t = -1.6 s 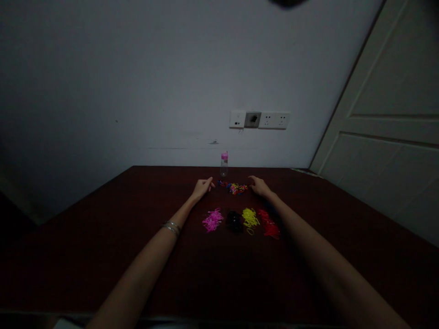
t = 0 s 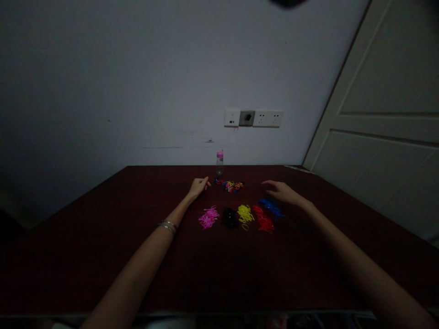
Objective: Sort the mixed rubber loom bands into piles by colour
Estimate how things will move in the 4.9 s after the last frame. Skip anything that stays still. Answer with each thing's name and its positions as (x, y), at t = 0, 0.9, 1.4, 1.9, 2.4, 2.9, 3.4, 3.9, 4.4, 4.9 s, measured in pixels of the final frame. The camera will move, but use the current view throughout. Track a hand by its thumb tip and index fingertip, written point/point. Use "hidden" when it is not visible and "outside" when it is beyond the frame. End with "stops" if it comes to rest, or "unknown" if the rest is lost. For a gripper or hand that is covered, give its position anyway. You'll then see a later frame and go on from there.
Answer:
black loom band: hidden hidden (223, 186) (221, 189) (226, 206) hidden hidden hidden hidden hidden
left hand: (208, 177)/(210, 187) (218, 191)/(217, 191) (224, 190)/(223, 190) (219, 188)/(220, 189) (221, 206)/(226, 208) (220, 193)/(218, 196) (196, 176)/(198, 182) stops
right hand: (268, 191)/(260, 185) (271, 193)/(265, 190) (271, 194)/(265, 191) (272, 193)/(266, 191) (271, 193)/(265, 191) (271, 193)/(265, 191) (272, 193)/(265, 190) (264, 191)/(261, 189) (237, 192)/(233, 190) (236, 190)/(236, 191)

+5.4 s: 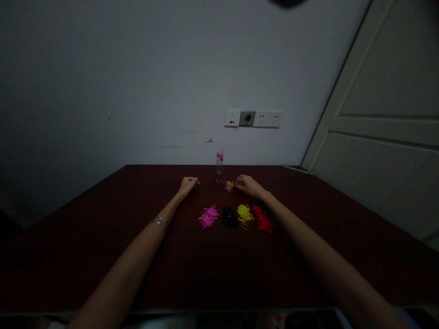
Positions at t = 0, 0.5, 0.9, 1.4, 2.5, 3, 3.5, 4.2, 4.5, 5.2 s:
blue loom band: (235, 186) (260, 190) (268, 198) hidden hidden hidden hidden hidden hidden hidden
yellow loom band: hidden hidden hidden hidden hidden (231, 188) (237, 190) (248, 198) hidden hidden
left hand: (198, 178)/(199, 184) (198, 179)/(199, 185) (198, 180)/(199, 185) (200, 181)/(201, 187) (231, 191)/(230, 192) (229, 191)/(229, 192) (235, 190)/(236, 191) (247, 197)/(247, 199) (227, 185)/(225, 188) (207, 177)/(206, 184)
right hand: (236, 186)/(236, 188) (262, 189)/(261, 190) (272, 196)/(270, 199) (279, 192)/(275, 190) stops

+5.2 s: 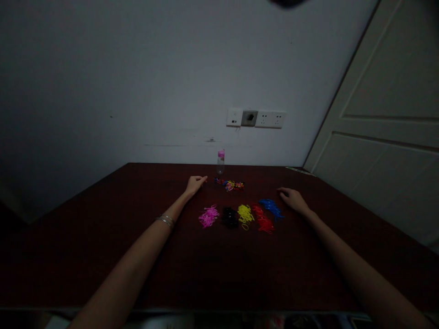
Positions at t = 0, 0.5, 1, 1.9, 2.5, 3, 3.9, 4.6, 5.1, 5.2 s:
red loom band: hidden hidden (242, 190) (244, 189) (255, 202) (257, 203) hidden hidden hidden hidden
left hand: (208, 176)/(206, 183) (208, 177)/(206, 184) (208, 178)/(207, 184) (207, 178)/(206, 184) (207, 178)/(206, 184) (207, 177)/(206, 184) (214, 186)/(214, 187) (226, 191)/(226, 191) (225, 194)/(227, 196) (226, 193)/(228, 196)
right hand: (281, 194)/(276, 190) (249, 192)/(244, 191) (244, 191)/(243, 191) (246, 190)/(245, 192) (257, 201)/(257, 204) (259, 200)/(257, 203) (272, 193)/(270, 188) stops

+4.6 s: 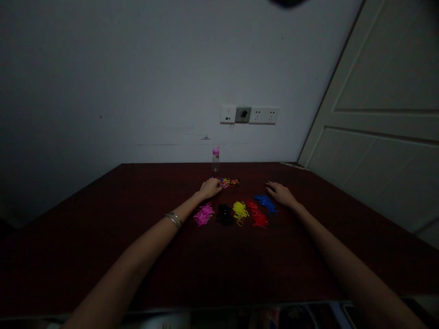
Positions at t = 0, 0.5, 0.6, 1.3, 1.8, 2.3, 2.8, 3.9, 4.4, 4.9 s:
pink loom band: hidden (223, 189) (225, 190) (219, 188) (221, 187) (226, 188) (231, 188) (236, 190) (209, 204) hidden
left hand: (222, 188)/(221, 189) (220, 192)/(222, 194) (221, 191)/(223, 193) (220, 189)/(215, 187) (221, 186)/(217, 186) (224, 188)/(223, 189) (227, 192)/(227, 193) (223, 182)/(220, 188) (211, 178)/(210, 186) (211, 178)/(210, 186)
right hand: (267, 188)/(266, 184) (268, 189)/(266, 185) (268, 188)/(266, 185) (268, 189)/(265, 185) (267, 189)/(264, 184) (230, 197)/(225, 187) (233, 188)/(232, 188) (238, 189)/(236, 189) (211, 207)/(209, 207) (230, 190)/(222, 188)

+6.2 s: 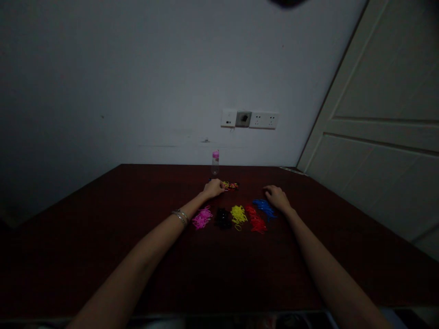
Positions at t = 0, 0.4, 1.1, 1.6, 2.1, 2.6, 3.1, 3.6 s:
pink loom band: (225, 189) (221, 189) (206, 207) hidden hidden hidden hidden hidden
left hand: (225, 190)/(224, 190) (218, 190)/(219, 190) (205, 206)/(206, 206) (206, 180)/(203, 185) (203, 179)/(202, 186) stops
right hand: (267, 192)/(263, 189) (267, 192)/(263, 189) (267, 192)/(263, 190) (267, 192)/(263, 189) (264, 190)/(260, 188) (240, 189)/(240, 188) (239, 187)/(238, 189) (246, 187)/(245, 188)

